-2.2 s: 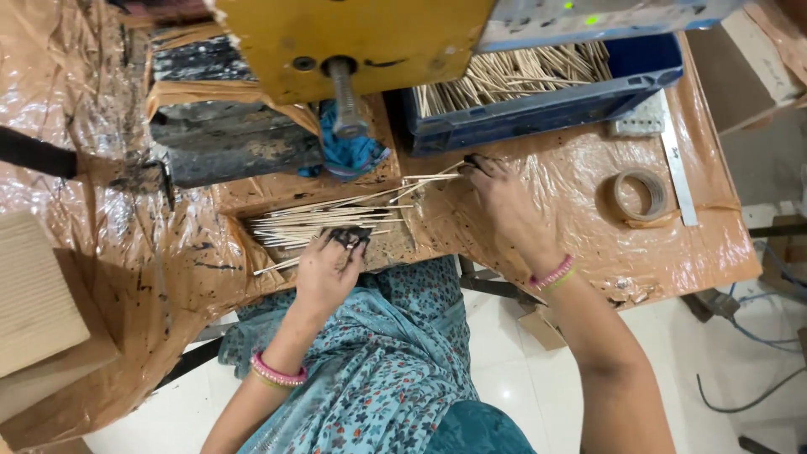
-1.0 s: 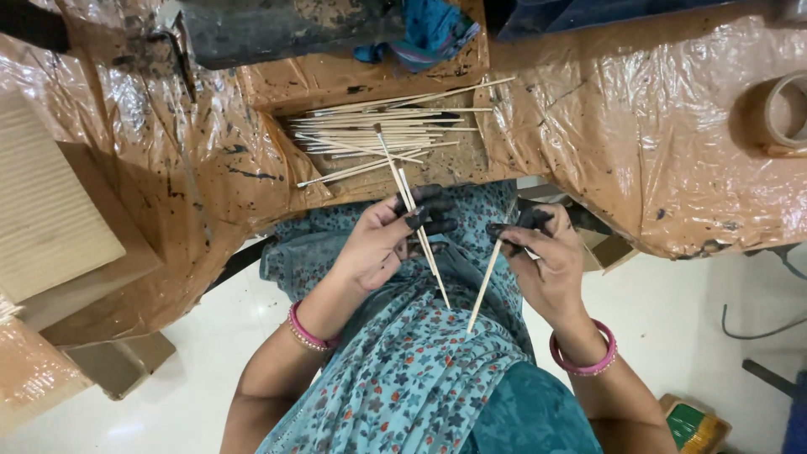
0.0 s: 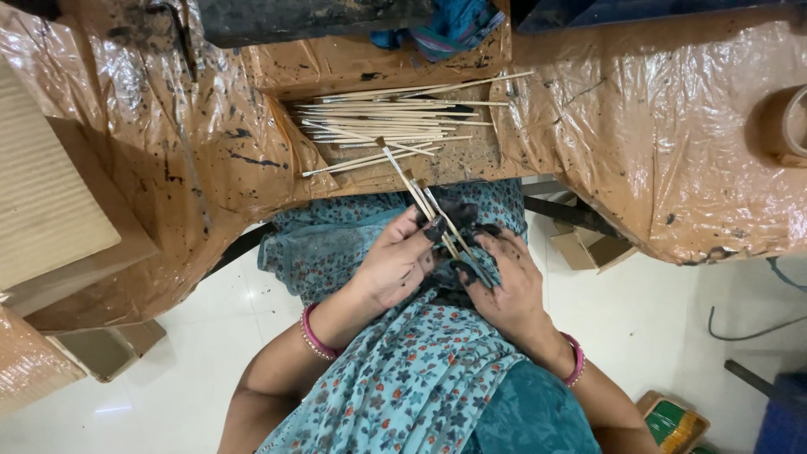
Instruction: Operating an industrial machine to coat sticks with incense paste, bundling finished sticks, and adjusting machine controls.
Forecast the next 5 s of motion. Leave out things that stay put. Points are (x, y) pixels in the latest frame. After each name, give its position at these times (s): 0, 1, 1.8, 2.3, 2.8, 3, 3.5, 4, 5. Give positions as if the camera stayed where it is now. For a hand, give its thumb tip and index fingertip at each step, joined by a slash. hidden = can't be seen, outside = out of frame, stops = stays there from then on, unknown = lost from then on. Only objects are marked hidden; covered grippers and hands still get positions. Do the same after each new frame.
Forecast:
small bunch of wooden paintbrushes: (426, 212) (432, 213) (430, 220) (428, 221) (424, 223) (421, 225) (423, 230) (420, 236) hidden
left hand: (436, 226)/(450, 205) (435, 234)/(444, 194) (418, 223)/(422, 200) (418, 226)/(423, 196) (390, 231)/(407, 210) (386, 233)/(406, 216) (395, 230)/(413, 220) (408, 232)/(416, 204) (425, 215)/(435, 197)
right hand: (465, 272)/(476, 238) (477, 265)/(468, 247) (479, 269)/(472, 250) (477, 270)/(470, 251) (470, 273)/(463, 253) (468, 275)/(458, 257) (467, 278)/(456, 260) (464, 282)/(454, 261) outside

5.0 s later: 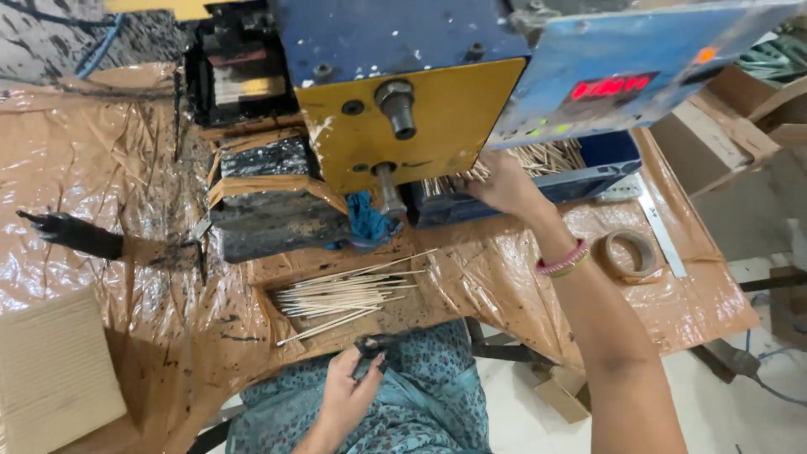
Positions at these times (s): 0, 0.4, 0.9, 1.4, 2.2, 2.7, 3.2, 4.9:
blue plastic crate of sticks: (530, 177) (531, 158) (541, 162) (538, 165) (516, 170) (517, 165) (499, 164) (513, 165)
roll of brown tape: (627, 256) (627, 256) (627, 256) (627, 256) (627, 256) (627, 256) (627, 256) (598, 210)
left hand: (380, 363)/(386, 346) (456, 203)/(457, 185) (453, 211)/(460, 205) (459, 226)/(465, 202) (470, 207)/(473, 202) (467, 223)/(471, 213) (477, 265)/(472, 256) (258, 317)/(251, 309)
right hand: (466, 187)/(463, 152) (535, 191)/(526, 171) (535, 204)/(526, 190) (455, 172)/(467, 146) (506, 184)/(499, 164) (527, 197)/(521, 186) (527, 208)/(528, 180) (607, 219)/(614, 207)

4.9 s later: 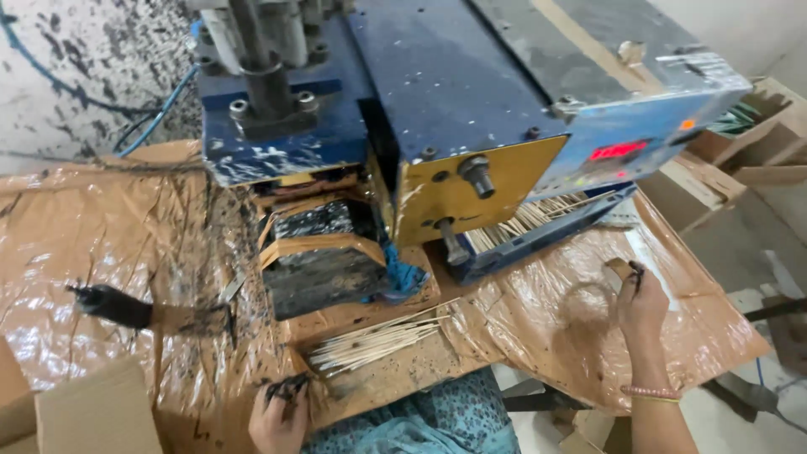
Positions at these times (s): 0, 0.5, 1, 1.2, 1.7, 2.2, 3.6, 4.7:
roll of brown tape: (620, 276) (542, 295) (544, 332) (521, 311) (492, 282) (459, 371) (439, 226) hidden
right hand: (629, 284)/(634, 273) (549, 295)/(599, 246) (529, 370)/(547, 315) (515, 321)/(569, 252) (520, 265)/(554, 216) (460, 343)/(487, 320) (456, 202)/(450, 190) (432, 173)/(419, 169)

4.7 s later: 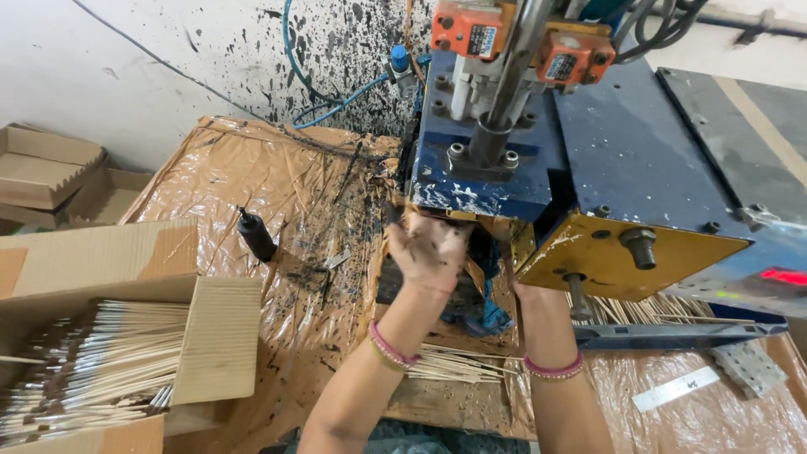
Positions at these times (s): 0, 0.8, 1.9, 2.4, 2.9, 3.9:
large bundle of wooden paintbrushes: hidden hidden hidden (134, 370) (114, 372) (340, 346)
left hand: (388, 219)/(415, 220) (317, 376)/(304, 371) outside (101, 406)/(118, 368) (90, 375)/(89, 369) (333, 377)/(328, 343)
right hand: (550, 226)/(538, 217) (471, 385)/(474, 372) (613, 400)/(604, 383) unknown

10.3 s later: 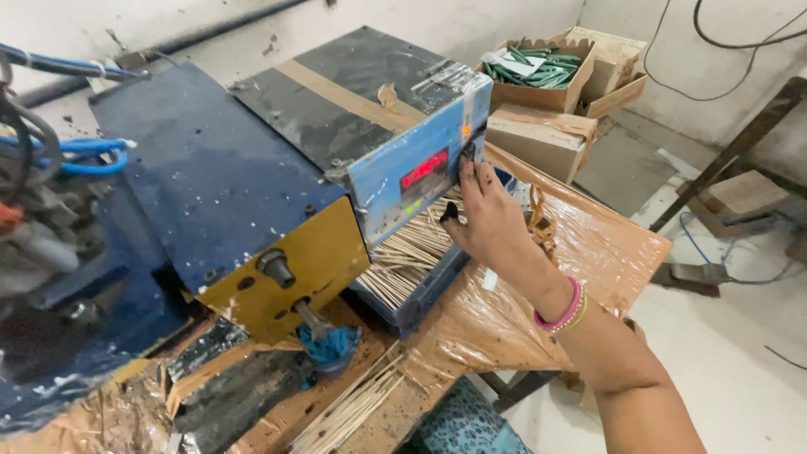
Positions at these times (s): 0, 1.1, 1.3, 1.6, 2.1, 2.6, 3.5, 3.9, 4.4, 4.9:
large bundle of wooden paintbrushes: hidden hidden hidden outside outside (47, 407) (232, 451) (40, 421) (42, 417) (272, 451)
single wooden paintbrush: hidden hidden hidden (361, 427) (176, 387) (177, 377) hidden hidden hidden hidden
single wooden paintbrush: hidden hidden hidden hidden hidden hidden (289, 401) (190, 363) (195, 360) hidden
single wooden paintbrush: hidden hidden hidden hidden hidden hidden hidden (73, 362) (68, 369) (313, 393)
right hand: (447, 226)/(468, 159) (411, 292)/(414, 226) (399, 289)/(408, 225) (381, 393)/(362, 369) (263, 336)/(240, 337) (298, 319)/(282, 313) (320, 370)/(302, 354) (262, 326)/(235, 325) (282, 313)/(268, 312) (353, 361)/(338, 341)

